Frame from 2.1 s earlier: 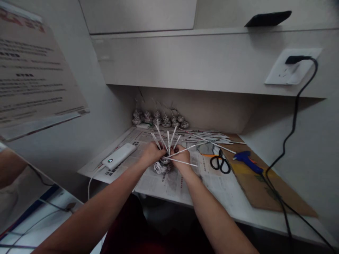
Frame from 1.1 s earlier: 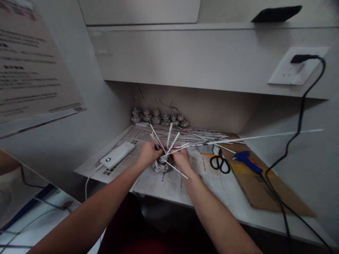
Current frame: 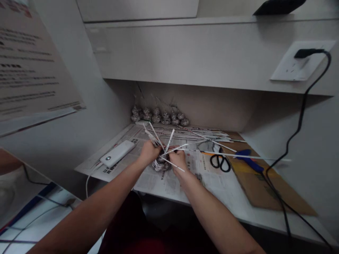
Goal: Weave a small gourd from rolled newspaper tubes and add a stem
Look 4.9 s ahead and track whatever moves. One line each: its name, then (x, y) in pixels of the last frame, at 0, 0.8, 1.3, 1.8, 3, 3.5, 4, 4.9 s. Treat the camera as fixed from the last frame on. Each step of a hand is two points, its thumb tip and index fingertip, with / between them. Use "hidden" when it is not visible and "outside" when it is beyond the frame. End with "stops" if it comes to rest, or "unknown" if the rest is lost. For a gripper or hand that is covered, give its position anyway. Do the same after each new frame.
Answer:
right hand: (167, 149)/(167, 149) (167, 149)/(164, 149) (168, 145)/(168, 149) (174, 139)/(172, 144) (168, 149)/(168, 148) (167, 149)/(167, 150) (167, 149)/(167, 148) (167, 150)/(165, 151)

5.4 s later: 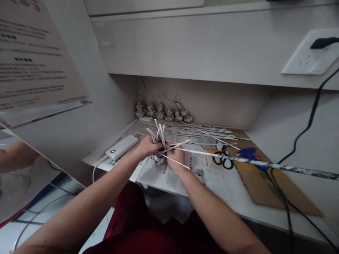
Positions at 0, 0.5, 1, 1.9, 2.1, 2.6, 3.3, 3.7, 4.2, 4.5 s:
partly woven newspaper-tube gourd: (159, 157) (159, 156) (161, 156) (165, 156) (165, 156) (167, 159) stops
right hand: (167, 145)/(166, 146) (167, 146)/(166, 147) (166, 143)/(165, 146) (169, 142)/(169, 144) (170, 141)/(171, 142) (183, 134)/(184, 131) (170, 145)/(170, 145) (168, 145)/(169, 148) (174, 143)/(177, 143) (175, 144)/(180, 143)

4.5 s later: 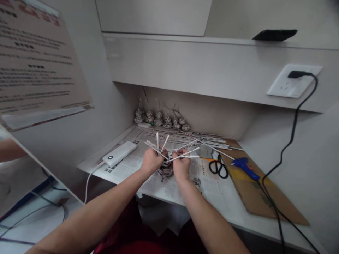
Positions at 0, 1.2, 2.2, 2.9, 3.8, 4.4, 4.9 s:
right hand: (174, 152)/(178, 151) (171, 150)/(173, 152) (170, 153)/(170, 152) (169, 155)/(169, 155) stops

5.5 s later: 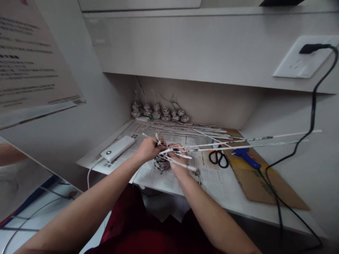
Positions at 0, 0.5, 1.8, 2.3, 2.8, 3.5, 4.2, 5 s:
left hand: (164, 147)/(165, 147) (159, 149)/(160, 148) (160, 150)/(163, 148) (161, 149)/(162, 142) (160, 143)/(158, 145) (166, 147)/(164, 146) stops

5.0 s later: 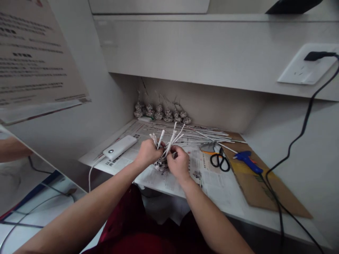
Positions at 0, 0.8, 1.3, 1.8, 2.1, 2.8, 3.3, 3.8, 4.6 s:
right hand: (168, 151)/(168, 150) (183, 138)/(184, 141) (171, 148)/(171, 147) (167, 150)/(169, 150) (168, 150)/(169, 150) (168, 152)/(169, 153) stops

